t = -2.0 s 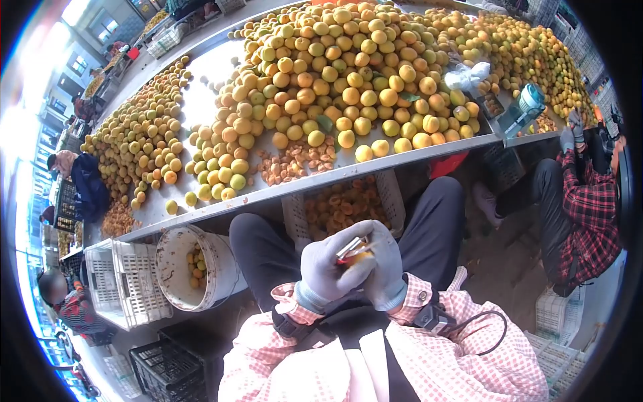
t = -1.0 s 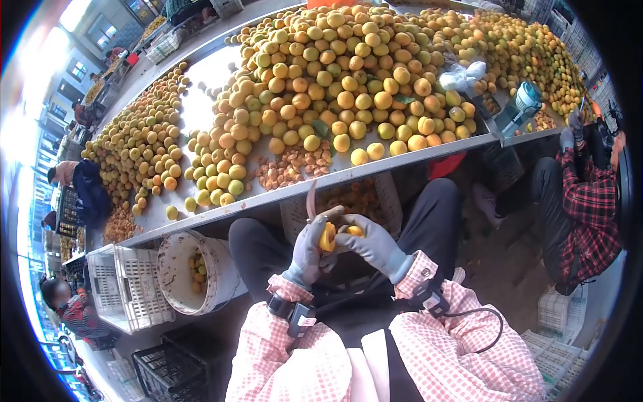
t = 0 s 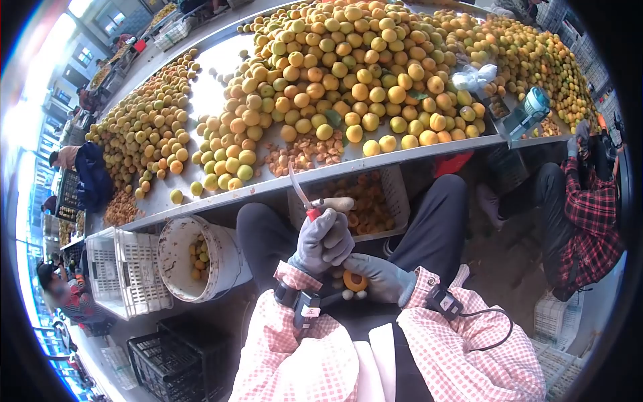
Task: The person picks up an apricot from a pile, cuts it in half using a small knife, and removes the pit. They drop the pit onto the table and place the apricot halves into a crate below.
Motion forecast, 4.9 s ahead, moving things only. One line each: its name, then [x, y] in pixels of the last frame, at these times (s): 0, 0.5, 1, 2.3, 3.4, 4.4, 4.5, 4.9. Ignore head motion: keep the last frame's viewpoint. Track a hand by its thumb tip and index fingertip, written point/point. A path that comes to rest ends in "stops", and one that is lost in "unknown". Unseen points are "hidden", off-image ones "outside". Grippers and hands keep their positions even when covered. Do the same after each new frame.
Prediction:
small curved knife with red handle: [308, 206] [309, 220] [301, 217] [296, 225] [285, 211] [315, 216] [313, 213] [338, 226]
yellow-orange apricot: hidden hidden hidden hidden hidden [394, 97] [379, 135] [359, 223]
left hand: [324, 213]/[348, 201] [316, 201]/[326, 195] [313, 212]/[335, 206] [324, 225]/[345, 220] [300, 208]/[311, 209] [333, 212]/[338, 215] [330, 209]/[333, 213] [341, 235]/[333, 215]
right hand: [348, 258]/[334, 269] [349, 257]/[348, 268] [353, 276]/[345, 267] [340, 276]/[347, 256] [325, 154]/[326, 145] [390, 111]/[396, 90] [379, 152]/[374, 130] [344, 230]/[345, 217]

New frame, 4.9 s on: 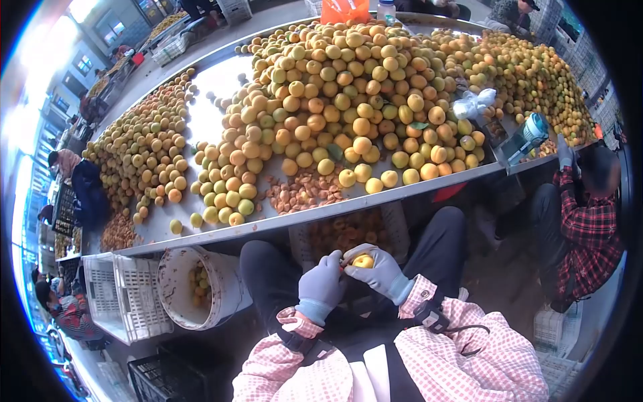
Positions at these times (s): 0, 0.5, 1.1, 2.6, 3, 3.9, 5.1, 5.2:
small curved knife with red handle: [342, 263] [333, 278] [360, 300] [357, 304] [355, 289] [358, 308] [360, 284] [356, 285]
yellow-orange apricot: [363, 262] [378, 281] [373, 302] [375, 295] [372, 294] [393, 292] [383, 273] [380, 272]
left hand: [344, 272]/[336, 253] [350, 296]/[345, 287] [358, 308]/[353, 291] [358, 310]/[356, 290] [370, 310]/[366, 293] [367, 315]/[366, 298] [367, 294]/[358, 289] [363, 294]/[355, 288]
right hand: [348, 270]/[348, 257] [366, 294]/[367, 272] [358, 323]/[358, 293] [363, 314]/[362, 284] [359, 315]/[364, 287] [383, 315]/[386, 276] [385, 284]/[375, 252] [384, 285]/[375, 252]

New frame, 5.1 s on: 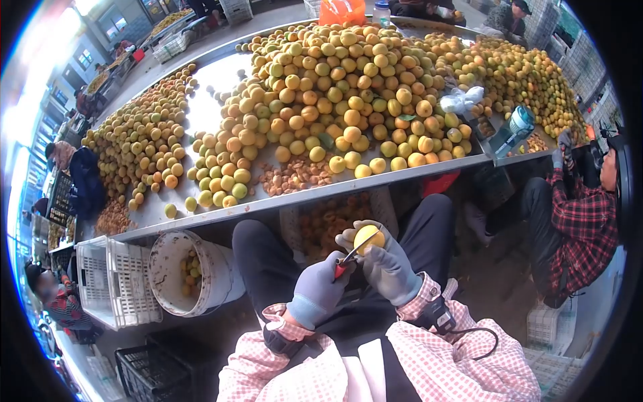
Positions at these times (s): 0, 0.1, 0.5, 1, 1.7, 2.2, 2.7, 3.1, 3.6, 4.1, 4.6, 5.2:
small curved knife with red handle: [348, 257] [344, 258] [340, 255] [339, 254] [340, 247] [355, 268] [353, 247] [362, 262] [337, 239] [327, 232] [351, 275] [353, 291]
yellow-orange apricot: [369, 239] [366, 240] [357, 239] [355, 239] [363, 246] [359, 271] [367, 245] [370, 248] [360, 233] [356, 237] [385, 258] [380, 278]
left hand: [354, 268]/[346, 262] [350, 268]/[342, 262] [343, 264]/[334, 258] [340, 260]/[331, 256] [356, 263]/[347, 238] [368, 284]/[364, 236] [370, 256]/[372, 219] [377, 262]/[379, 222] [361, 239]/[355, 215] [348, 231]/[352, 217] [354, 282]/[362, 253] [352, 295]/[359, 269]
right hand: [370, 249]/[361, 220] [370, 251]/[361, 223] [360, 248]/[350, 224] [364, 235]/[354, 225] [373, 229]/[360, 239] [359, 245]/[348, 248] [384, 220]/[369, 233] [351, 245]/[359, 235] [375, 215]/[366, 226] [348, 254]/[356, 221] [377, 277]/[371, 238] [372, 300]/[368, 266]

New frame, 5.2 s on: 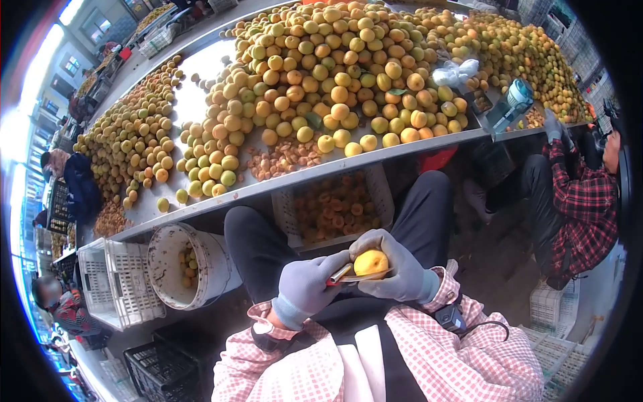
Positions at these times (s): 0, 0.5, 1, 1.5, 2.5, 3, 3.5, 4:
small curved knife with red handle: [344, 278] [342, 275] [342, 264] [330, 253] [341, 245] [325, 204] [338, 216] [327, 204]
yellow-orange apricot: [371, 264] [369, 260] [367, 252] [370, 227] [355, 231] [352, 210] [360, 215] [352, 208]
left hand: [344, 282]/[349, 255] [338, 279]/[344, 254] [341, 263]/[342, 241] [337, 257]/[340, 243] [366, 249]/[358, 204] [349, 203]/[350, 187] [372, 222]/[361, 184] [353, 206]/[356, 191]
right hand: [363, 288]/[357, 252] [358, 285]/[355, 249] [355, 272]/[356, 238] [368, 240]/[368, 208] [340, 226]/[350, 213] [366, 191]/[352, 200] [379, 187]/[363, 201] [366, 187]/[354, 197]

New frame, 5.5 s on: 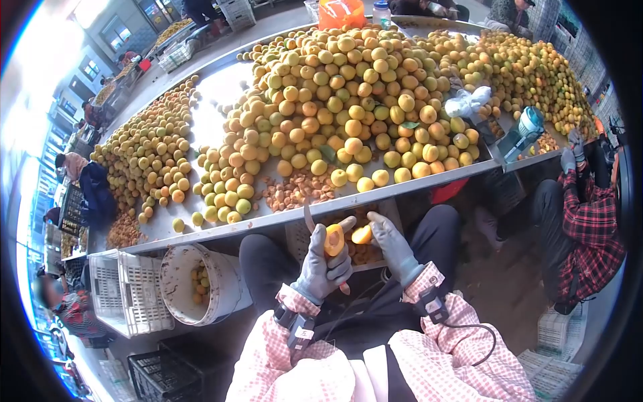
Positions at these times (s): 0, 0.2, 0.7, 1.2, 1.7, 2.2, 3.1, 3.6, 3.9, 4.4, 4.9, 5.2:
small curved knife with red handle: [315, 237] [328, 237] [318, 245] [307, 253] [307, 259] [295, 262] [281, 267] [282, 278] [287, 274] [290, 267] [301, 252] [293, 250]
yellow-orange apricot: [349, 237] [347, 247] [377, 277] [359, 297] [354, 321] [348, 303] [352, 304] [352, 303] [350, 309] [348, 303] [353, 288] [350, 285]
left hand: [316, 225]/[353, 222] [332, 233]/[352, 252] [341, 244]/[355, 251] [329, 251]/[350, 260] [318, 261]/[346, 266] [291, 256]/[321, 242] [291, 265]/[318, 264] [298, 272]/[322, 273] [306, 272]/[328, 277] [306, 260]/[329, 266] [314, 241]/[336, 244] [305, 240]/[326, 244]
right hand: [374, 228]/[368, 220] [350, 255]/[352, 222] [377, 264]/[374, 259] [358, 301]/[348, 285] [345, 302]/[332, 308] [342, 306]/[338, 294] [339, 314]/[339, 296] [342, 310]/[342, 295] [341, 313]/[340, 302] [337, 314]/[338, 292] [356, 271]/[346, 274] [346, 283]/[342, 270]

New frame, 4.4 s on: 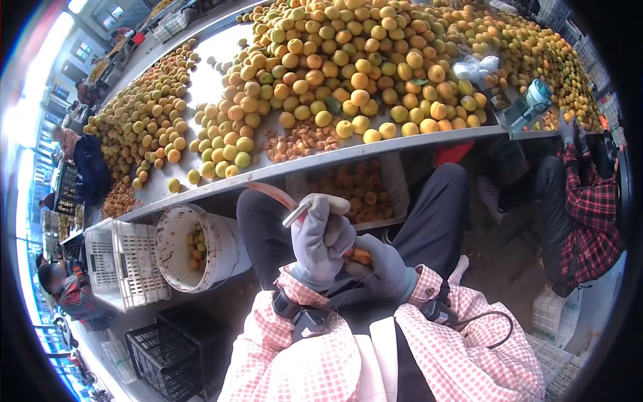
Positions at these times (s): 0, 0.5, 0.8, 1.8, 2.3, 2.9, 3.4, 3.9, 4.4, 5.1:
small curved knife with red handle: [297, 209] [309, 195] [299, 193] [269, 205] [290, 198] [339, 211] [347, 213] [356, 227] stops
yellow-orange apricot: [359, 256] [363, 241] [360, 235] hidden hidden hidden hidden hidden hidden hidden
small yellow apricot: hidden hidden hidden hidden hidden hidden [383, 215] [380, 226] [373, 227] [398, 210]
left hand: [317, 201]/[341, 208] [323, 183]/[347, 187] [314, 182]/[336, 187] [275, 194]/[295, 199] [303, 193]/[313, 201] [340, 213]/[331, 200] [358, 232]/[355, 225] [355, 240]/[352, 221] [355, 243]/[351, 226] [360, 235]/[352, 208]
right hand: [346, 269]/[347, 243] [366, 221]/[354, 226] [357, 232]/[351, 220] [363, 170]/[353, 179] [354, 106]/[352, 87] [344, 205]/[339, 194] [396, 199]/[373, 203] [390, 223]/[374, 213] [360, 244]/[371, 209] [401, 217]/[392, 189]

